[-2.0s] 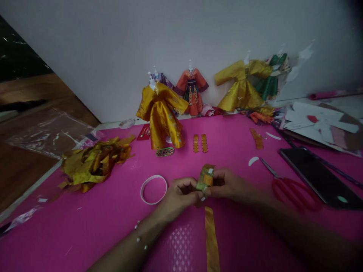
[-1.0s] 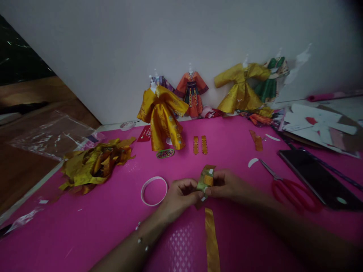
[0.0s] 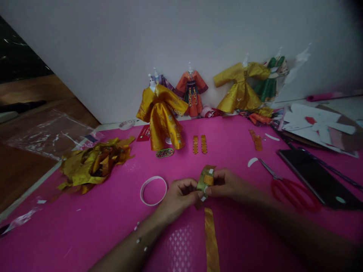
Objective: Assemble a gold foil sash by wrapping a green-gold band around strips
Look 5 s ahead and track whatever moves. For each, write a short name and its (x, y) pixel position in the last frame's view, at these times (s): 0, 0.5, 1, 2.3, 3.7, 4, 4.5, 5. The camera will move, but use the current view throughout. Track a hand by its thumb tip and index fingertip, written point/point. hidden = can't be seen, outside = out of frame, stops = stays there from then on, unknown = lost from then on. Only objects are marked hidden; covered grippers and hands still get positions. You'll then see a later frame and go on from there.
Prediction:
left hand: (206, 193)/(202, 196) (208, 195)/(202, 196) (208, 195)/(200, 197) (207, 196)/(203, 197) (202, 185)/(196, 189) (202, 187)/(197, 189) (203, 189)/(199, 192) (204, 192)/(200, 194)
right hand: (204, 193)/(203, 194) (203, 195)/(203, 194) (203, 196)/(203, 194) (204, 195)/(205, 195) (208, 173)/(208, 172) (208, 187)/(204, 189) (205, 188)/(205, 193) (209, 190)/(208, 195)

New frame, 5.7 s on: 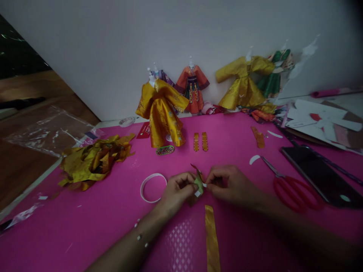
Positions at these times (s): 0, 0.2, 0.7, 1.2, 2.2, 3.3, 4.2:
green-gold band with a gold tail: (198, 184) (196, 185) (200, 188) (200, 184) (201, 176) (200, 177) (202, 183)
tiny white tape backing: (205, 185) (206, 183) (212, 165) (212, 162) (213, 160) hidden hidden
left hand: (199, 187)/(194, 191) (195, 186)/(190, 187) (196, 192)/(194, 192) (195, 191)/(193, 192) (188, 180)/(191, 180) (191, 182)/(196, 183) (195, 182)/(193, 179)
right hand: (211, 188)/(208, 190) (212, 186)/(209, 188) (213, 166)/(215, 167) (214, 165)/(213, 167) (215, 163)/(215, 165) (208, 176)/(202, 177) (211, 172)/(208, 171)

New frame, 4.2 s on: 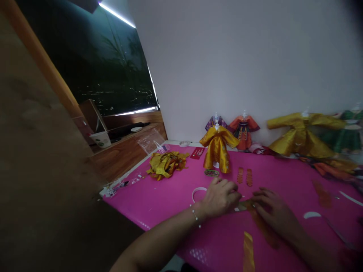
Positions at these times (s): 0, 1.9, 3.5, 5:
left hand: (240, 199)/(238, 198) (149, 167)/(146, 162) (131, 179)/(128, 176) unknown

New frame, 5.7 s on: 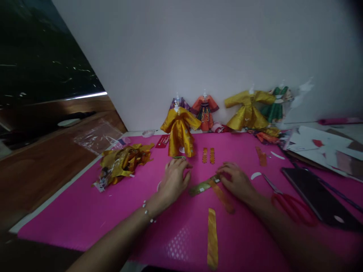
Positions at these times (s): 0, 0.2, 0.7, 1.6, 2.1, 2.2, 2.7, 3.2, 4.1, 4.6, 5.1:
green-gold band with a gold tail: (205, 186) (205, 186) (205, 186) (205, 186) (205, 186) (205, 186) (205, 186) (210, 185) (210, 189) stops
long gold foil strip: (212, 237) (212, 237) (212, 237) (212, 237) (212, 228) (212, 227) (212, 218) hidden hidden hidden (218, 215)
left hand: (188, 171)/(191, 170) (194, 181)/(196, 182) (200, 183)/(200, 185) (202, 190)/(203, 186) (204, 199)/(208, 198) (204, 202)/(207, 201) (206, 197)/(207, 198) (202, 192)/(205, 184) (197, 189)/(202, 183) (196, 193)/(198, 194) (199, 191)/(205, 187)
right hand: (222, 174)/(216, 174) (223, 174)/(217, 173) (221, 176)/(217, 177) (223, 208)/(224, 211) (217, 201)/(216, 203) (216, 201)/(216, 203) (214, 198)/(216, 201) (227, 179)/(224, 183) (228, 181)/(226, 183) (220, 179)/(221, 182) (216, 203)/(217, 208)

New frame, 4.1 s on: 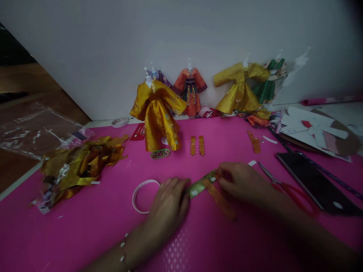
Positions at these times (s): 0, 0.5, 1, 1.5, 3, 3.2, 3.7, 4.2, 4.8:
green-gold band with a gold tail: (200, 185) (200, 188) (201, 188) (200, 187) (200, 194) (200, 194) (201, 197) (200, 196) (198, 195)
long gold foil strip: hidden hidden (214, 225) hidden (218, 237) (218, 235) (217, 232) (218, 232) (219, 234)
left hand: (185, 193)/(191, 183) (184, 198)/(187, 200) (188, 196)/(196, 191) (192, 197)/(204, 194) (195, 203)/(202, 198) (196, 204)/(203, 198) (198, 207)/(206, 201) (194, 202)/(203, 197) (192, 198)/(200, 191)
right hand: (223, 179)/(221, 181) (215, 179)/(216, 183) (212, 218)/(215, 225) (224, 256)/(224, 264) (209, 216)/(213, 228) (211, 209)/(210, 217) (212, 207)/(213, 216) (212, 209)/(216, 219) (215, 206)/(209, 209)

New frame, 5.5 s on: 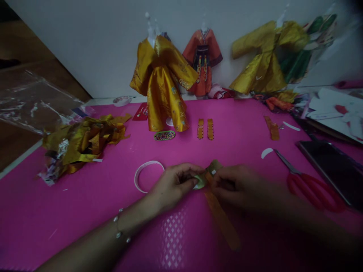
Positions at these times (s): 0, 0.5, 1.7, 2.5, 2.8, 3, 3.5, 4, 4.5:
left hand: (200, 182)/(206, 174) (200, 186)/(213, 182) (203, 188)/(213, 178) (204, 193)/(215, 180) (201, 193)/(213, 178) (202, 191)/(212, 179) (202, 192)/(211, 178) (201, 189)/(207, 170) (203, 191)/(207, 171)
right hand: (217, 190)/(220, 196) (218, 186)/(215, 191) (216, 185)/(214, 190) (215, 187)/(214, 192) (213, 187)/(213, 192) (212, 186)/(210, 190) (218, 177)/(204, 167) (213, 181)/(202, 168) (211, 183)/(201, 167)

